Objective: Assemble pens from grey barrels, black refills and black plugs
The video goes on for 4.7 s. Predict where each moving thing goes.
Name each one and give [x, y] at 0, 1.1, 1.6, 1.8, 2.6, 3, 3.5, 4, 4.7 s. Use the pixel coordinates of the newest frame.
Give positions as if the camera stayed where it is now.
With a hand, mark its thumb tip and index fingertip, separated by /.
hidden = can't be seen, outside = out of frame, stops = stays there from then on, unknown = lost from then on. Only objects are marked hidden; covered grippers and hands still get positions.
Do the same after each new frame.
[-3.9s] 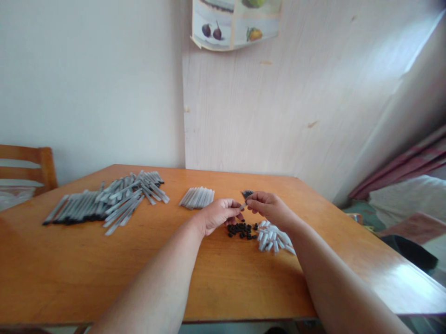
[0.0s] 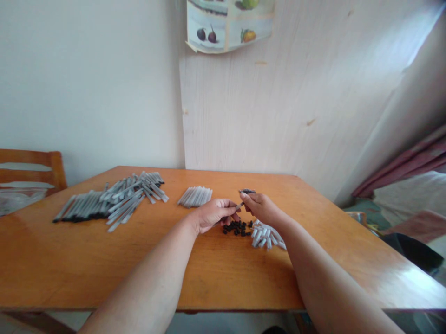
grey pen barrel: [231, 212] [233, 211] [233, 208] [234, 207] [234, 205] [235, 205] [236, 204] [234, 202] [232, 201]
small black plug: [242, 204] hidden hidden hidden hidden hidden hidden hidden [242, 185]
left hand: [239, 210]/[240, 213] [237, 206]/[240, 215] [239, 209]/[236, 213] [240, 208]/[237, 211] [236, 201]/[238, 208] [238, 204]/[239, 211] [239, 207]/[238, 211] [237, 205]/[238, 208] [235, 202]/[235, 205]
right hand: [242, 195]/[248, 210] [246, 193]/[249, 203] [245, 191]/[249, 201] [246, 190]/[249, 200] [248, 189]/[247, 196] [250, 188]/[250, 195] [250, 189]/[251, 196] [251, 194]/[251, 198] [259, 223]/[258, 216]

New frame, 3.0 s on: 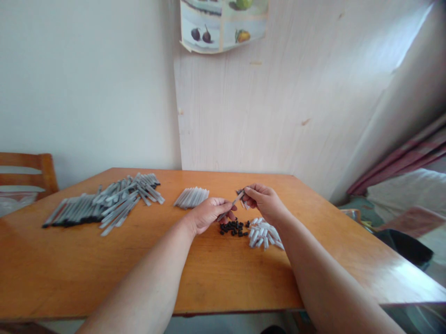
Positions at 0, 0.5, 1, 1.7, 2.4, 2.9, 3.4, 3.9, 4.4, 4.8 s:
grey pen barrel: [232, 205] [232, 205] [231, 203] [229, 201] [228, 200] [220, 191] [212, 187] [213, 188] [217, 192] [218, 191]
small black plug: hidden hidden hidden [239, 185] [238, 185] [222, 173] [201, 173] [202, 175] [206, 178] [206, 178]
translucent pen cap: hidden hidden hidden hidden hidden [250, 195] [231, 210] [229, 208] stops
left hand: [235, 205]/[236, 211] [236, 207]/[235, 211] [234, 205]/[234, 209] [232, 202]/[232, 206] [231, 202]/[231, 205] [221, 191]/[223, 194] [217, 188]/[215, 190] [219, 188]/[217, 190] [223, 192]/[221, 193] [223, 191]/[222, 193]
right hand: [246, 188]/[247, 195] [246, 189]/[247, 196] [248, 194]/[247, 198] [256, 223]/[255, 216] [254, 223]/[253, 217] [248, 197]/[251, 204] [230, 210]/[231, 213] [226, 210]/[230, 212] [226, 208]/[229, 210] [229, 206]/[230, 208]

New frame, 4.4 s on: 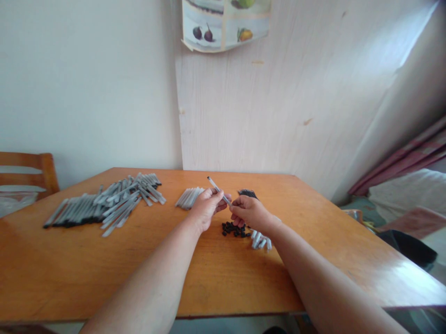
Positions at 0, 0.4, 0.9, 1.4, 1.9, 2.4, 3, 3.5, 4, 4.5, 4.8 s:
grey pen barrel: [220, 192] [220, 192] [221, 191] [220, 190] [225, 187] [233, 198] [236, 186] [280, 176] [282, 182] [278, 181] [277, 180]
small black plug: [208, 178] [207, 178] [208, 179] [208, 177] [226, 176] hidden hidden hidden hidden hidden hidden
translucent pen cap: [231, 207] [233, 206] [233, 202] [232, 201] hidden hidden [225, 182] [273, 171] [276, 179] [274, 177] [274, 176]
left hand: [225, 192]/[223, 194] [225, 191]/[224, 193] [227, 192]/[226, 194] [227, 192]/[225, 193] [228, 195]/[229, 190] [227, 202]/[232, 200] [225, 200]/[225, 187] [226, 202]/[225, 198] [226, 203]/[226, 201] stops
right hand: [229, 208]/[232, 210] [232, 206]/[232, 208] [233, 207]/[233, 208] [233, 206]/[233, 206] [244, 189]/[243, 198] [244, 192]/[244, 202] [251, 191]/[252, 197] [286, 181]/[284, 186] [288, 186]/[288, 190] [284, 187]/[286, 190] [283, 186]/[285, 188]

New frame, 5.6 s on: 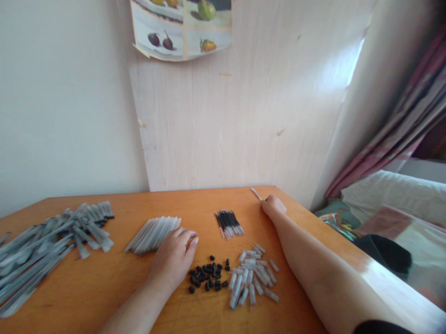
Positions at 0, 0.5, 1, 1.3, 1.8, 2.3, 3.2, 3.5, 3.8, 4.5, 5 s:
grey pen barrel: hidden hidden hidden hidden hidden hidden hidden [186, 233] [189, 233] [197, 238] [212, 231]
left hand: [197, 239]/[198, 239] [197, 239]/[198, 239] [197, 238]/[199, 239] [198, 238]/[198, 239] [198, 239]/[199, 240] [173, 232]/[179, 226] [176, 241]/[176, 237] [185, 241]/[186, 238] [188, 243]/[186, 243] [187, 245]/[188, 243] [199, 242]/[199, 242]
right hand: [264, 201]/[266, 204] [266, 199]/[267, 203] [274, 197]/[271, 202] [275, 200]/[273, 204] [271, 210]/[271, 213] unknown

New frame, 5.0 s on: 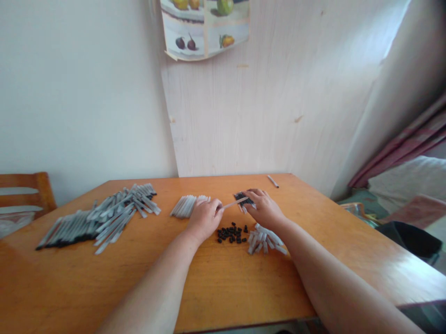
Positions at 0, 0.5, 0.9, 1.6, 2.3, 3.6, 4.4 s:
grey pen barrel: [233, 203] [228, 198] [220, 199] [212, 203] [212, 203] [220, 210] [226, 217]
left hand: [223, 210]/[223, 211] [222, 202]/[221, 199] [219, 198]/[222, 200] [212, 196]/[213, 200] [212, 196]/[214, 200] [226, 206]/[230, 203] [233, 214]/[238, 213]
right hand: [247, 204]/[242, 194] [242, 205]/[241, 210] [240, 206]/[238, 209] [261, 206]/[262, 208] [261, 208]/[262, 210] [269, 182]/[271, 184] [266, 182]/[268, 185]

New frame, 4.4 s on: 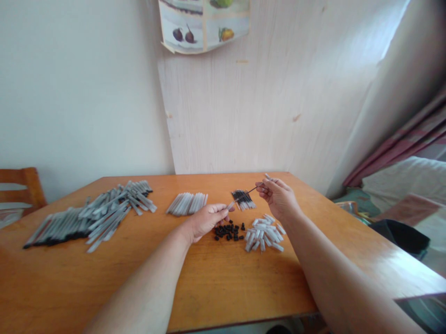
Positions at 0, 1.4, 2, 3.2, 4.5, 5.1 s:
black ink refill: [252, 190] [233, 204] hidden hidden hidden hidden
small black plug: hidden hidden hidden [241, 209] [236, 201] [237, 201]
right hand: [264, 180]/[266, 183] [238, 202]/[235, 205] [246, 203]/[244, 205] [245, 212]/[242, 212] [239, 203]/[240, 202] [239, 202]/[241, 202]

